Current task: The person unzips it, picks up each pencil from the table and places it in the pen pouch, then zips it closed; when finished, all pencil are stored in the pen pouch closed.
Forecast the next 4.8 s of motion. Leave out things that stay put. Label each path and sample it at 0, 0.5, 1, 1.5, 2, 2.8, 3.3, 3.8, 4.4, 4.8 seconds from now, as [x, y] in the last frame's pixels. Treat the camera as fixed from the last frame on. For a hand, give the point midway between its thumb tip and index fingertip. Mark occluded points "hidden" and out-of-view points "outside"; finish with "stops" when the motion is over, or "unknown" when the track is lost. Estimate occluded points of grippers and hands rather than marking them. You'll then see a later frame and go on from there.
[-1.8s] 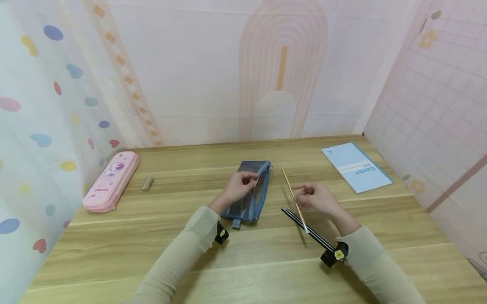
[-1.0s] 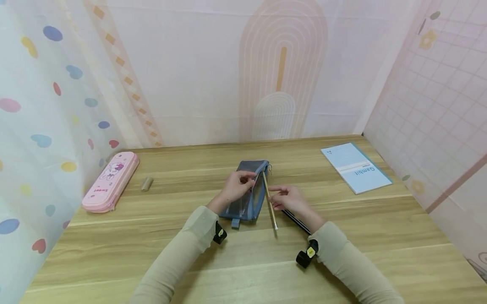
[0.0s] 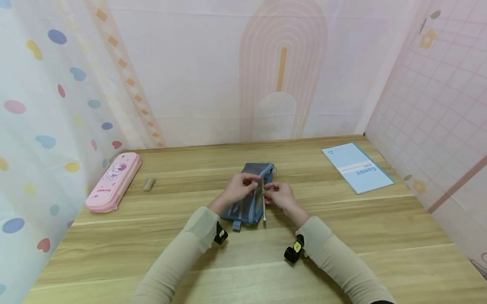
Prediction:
black striped pencil: [303, 226] [303, 226] [303, 226] [303, 226] [319, 225] [310, 212] [290, 201] [280, 202] [267, 197] [262, 194]
right hand: [252, 189] [248, 189] [256, 193] [295, 222] [306, 237] [294, 220] [275, 205] [267, 204] [253, 193] [248, 189]

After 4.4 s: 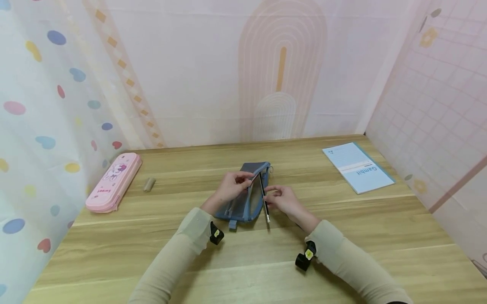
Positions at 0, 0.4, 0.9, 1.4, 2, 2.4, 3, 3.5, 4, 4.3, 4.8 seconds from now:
dark blue pencil: [307, 232] [307, 232] [307, 232] [307, 232] [307, 232] [307, 232] [306, 231] [306, 230] [287, 218] [272, 206] [260, 195]
right hand: [253, 193] [248, 189] [243, 194] [257, 205] [293, 229] [297, 233] [298, 230] [295, 229] [278, 214] [265, 204] [251, 190]

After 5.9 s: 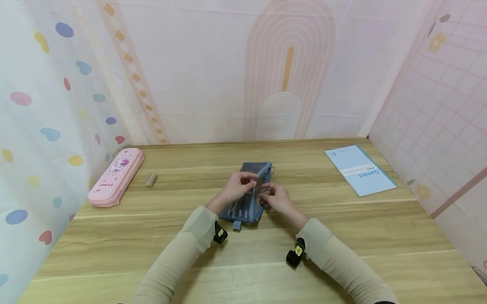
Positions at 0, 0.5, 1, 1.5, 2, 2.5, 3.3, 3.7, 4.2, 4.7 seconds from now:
blue mesh pen pouch: [249, 193] [248, 194] [253, 198] [258, 202] [255, 196] [263, 187] [257, 185] [256, 188] [260, 190] [246, 188]
left hand: [246, 180] [246, 181] [249, 187] [250, 192] [239, 200] [235, 202] [213, 180] [211, 180] [221, 175] [276, 184]
right hand: [249, 190] [257, 192] [277, 185] [276, 183] [275, 181] [279, 171] [279, 172] [279, 177] [282, 182] [280, 182]

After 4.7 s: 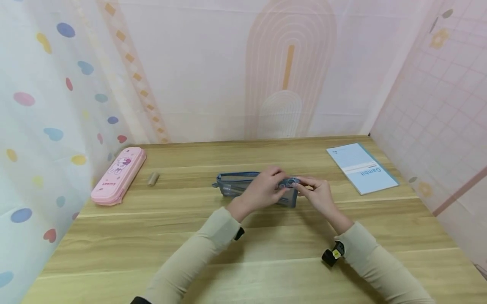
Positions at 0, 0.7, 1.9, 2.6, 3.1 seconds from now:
blue mesh pen pouch: [247, 187] [253, 186] [267, 185] [272, 182] [261, 190]
left hand: [277, 183] [281, 173] [251, 171] [222, 170] [214, 191]
right hand: [281, 180] [281, 181] [290, 178] [297, 174] [285, 192]

